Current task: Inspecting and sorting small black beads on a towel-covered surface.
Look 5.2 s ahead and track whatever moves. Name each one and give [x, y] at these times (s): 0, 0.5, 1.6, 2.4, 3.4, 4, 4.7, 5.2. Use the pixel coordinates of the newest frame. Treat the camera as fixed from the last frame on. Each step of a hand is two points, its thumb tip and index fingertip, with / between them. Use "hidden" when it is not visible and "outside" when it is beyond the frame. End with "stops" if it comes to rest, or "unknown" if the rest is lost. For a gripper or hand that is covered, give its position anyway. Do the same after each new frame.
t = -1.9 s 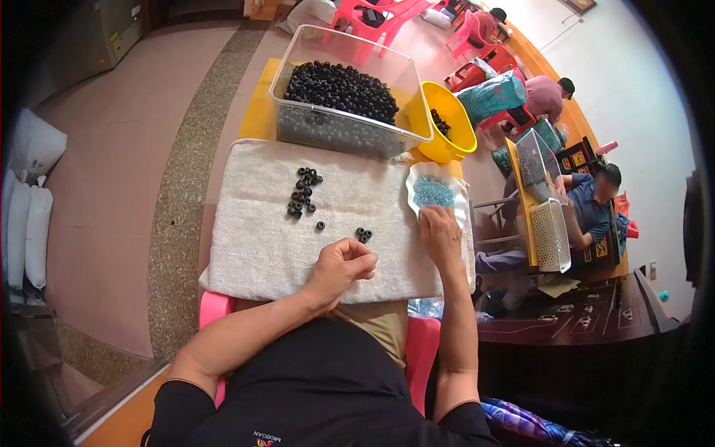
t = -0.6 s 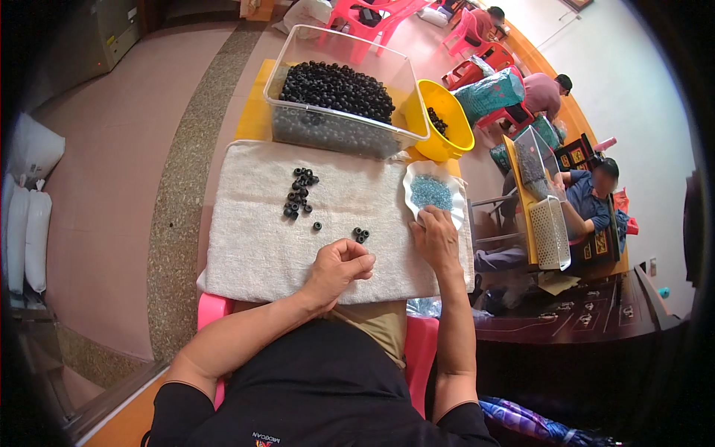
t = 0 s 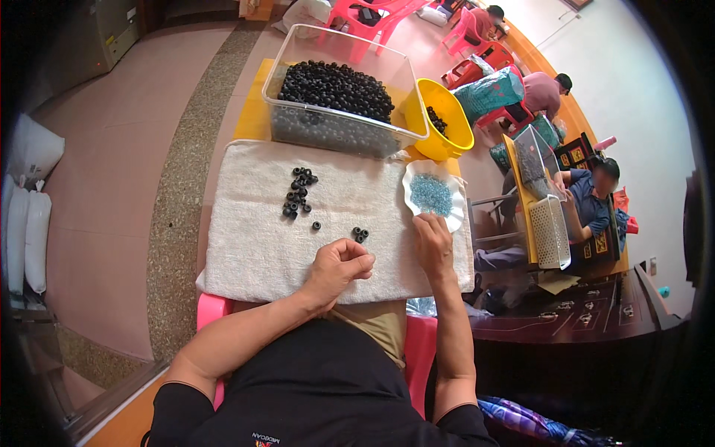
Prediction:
right hand: [420, 229]/[418, 219] [429, 224]/[430, 219] [379, 259]/[375, 256] [370, 234]/[370, 228] [332, 213]/[330, 211] [359, 205]/[358, 202] [383, 246]/[382, 247] [379, 256]/[377, 253]

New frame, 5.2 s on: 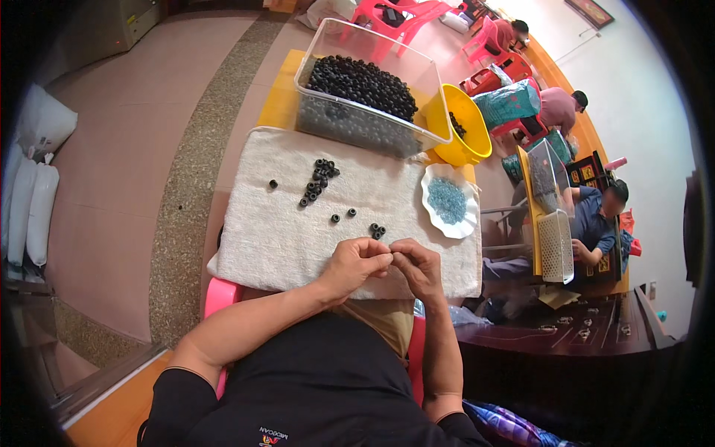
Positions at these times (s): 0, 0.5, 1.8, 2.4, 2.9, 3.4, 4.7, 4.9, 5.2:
bunch of black beads: [326, 169] [326, 169] [326, 169] [326, 169] [326, 169] [326, 169] [323, 176] [327, 180] [342, 199]
right hand: [393, 254]/[392, 251] [395, 255]/[395, 251] [396, 257]/[395, 254] [391, 264]/[400, 251] [385, 260]/[402, 246] [394, 258]/[398, 244] [336, 186]/[316, 164] [344, 197]/[318, 178] [359, 211]/[340, 197]

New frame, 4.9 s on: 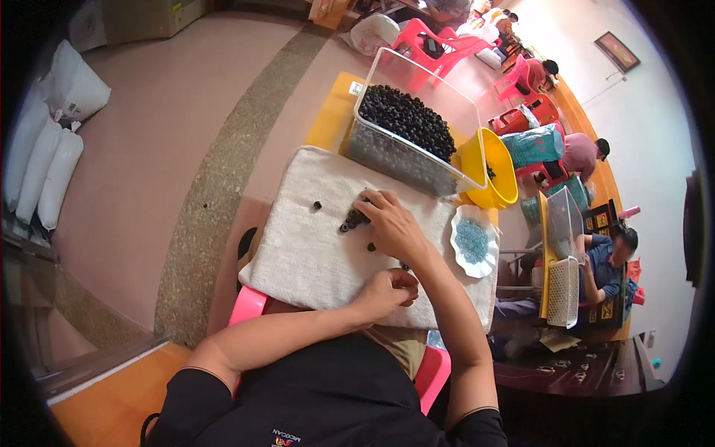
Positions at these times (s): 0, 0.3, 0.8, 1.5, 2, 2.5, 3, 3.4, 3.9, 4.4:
small black bead: hidden hidden hidden hidden hidden [415, 248] [412, 270] [414, 274] [431, 276] [427, 267]
bunch of black beads: [366, 208] [378, 228] [387, 240] stops
left hand: [415, 289]/[417, 286] [415, 290]/[416, 288] [415, 291]/[416, 289] [415, 289]/[415, 287] [414, 287]/[414, 287] [413, 283]/[414, 283] [408, 273]/[413, 272] stops
right hand: [379, 226]/[358, 205] [392, 242]/[375, 226] [405, 251]/[393, 236] [400, 252]/[400, 242] [400, 250]/[399, 238] [412, 257]/[417, 246] [411, 280]/[413, 271] [412, 281]/[414, 271] [425, 271]/[428, 266] [410, 294]/[415, 278]

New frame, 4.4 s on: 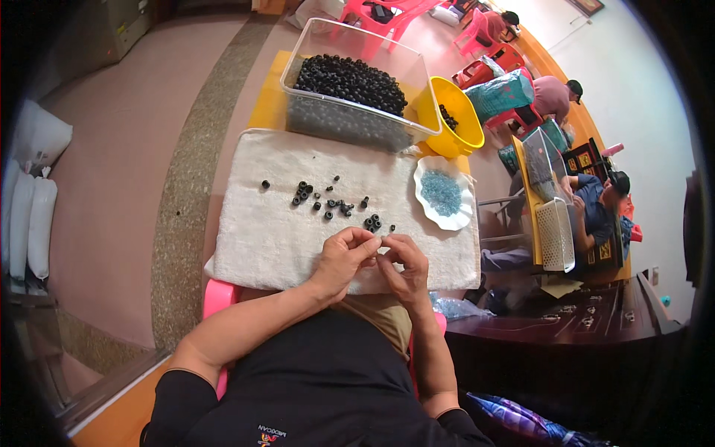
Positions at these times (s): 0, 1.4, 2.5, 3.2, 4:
left hand: [376, 239]/[374, 240] [378, 247]/[375, 244] [377, 247]/[375, 244] [380, 245]/[380, 247] [382, 251]/[386, 259]
right hand: [382, 258]/[383, 241] [423, 220]/[433, 207] [438, 219]/[440, 213] [409, 243]/[411, 238] [389, 261]/[392, 257]

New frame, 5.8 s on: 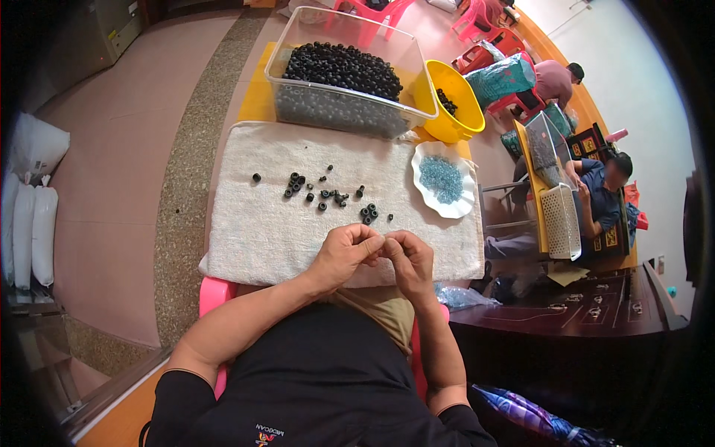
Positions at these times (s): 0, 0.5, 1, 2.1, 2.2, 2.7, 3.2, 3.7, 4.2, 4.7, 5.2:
right hand: [387, 241]/[381, 243] [389, 237]/[383, 238] [386, 242]/[388, 237] [387, 244]/[384, 242] [387, 246]/[386, 242] [390, 244]/[384, 245] [389, 247]/[386, 243] [389, 246]/[387, 243] [395, 243]/[390, 243] [401, 235]/[398, 233] [398, 240]/[401, 234]

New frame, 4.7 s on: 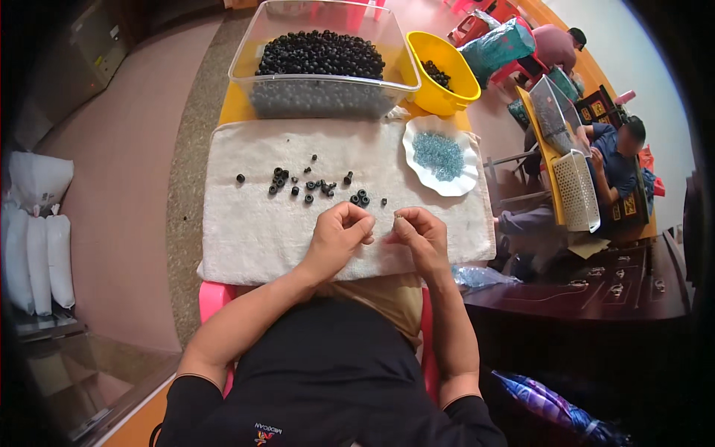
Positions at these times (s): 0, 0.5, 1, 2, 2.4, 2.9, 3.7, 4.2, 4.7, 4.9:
left hand: [372, 221]/[370, 223] [371, 227]/[368, 228] [371, 231]/[368, 232] [373, 233]/[372, 233] [372, 231]/[371, 232] [371, 233]/[375, 227] [376, 247]/[378, 241] [373, 238]/[373, 232] stops
right hand: [397, 221]/[394, 218] [396, 226]/[399, 219] [395, 227]/[395, 213] [380, 241]/[378, 235] [384, 237]/[383, 231] [396, 232]/[395, 228] [384, 250]/[384, 245] [381, 248]/[376, 235] [393, 205]/[393, 197] [387, 206]/[389, 199]

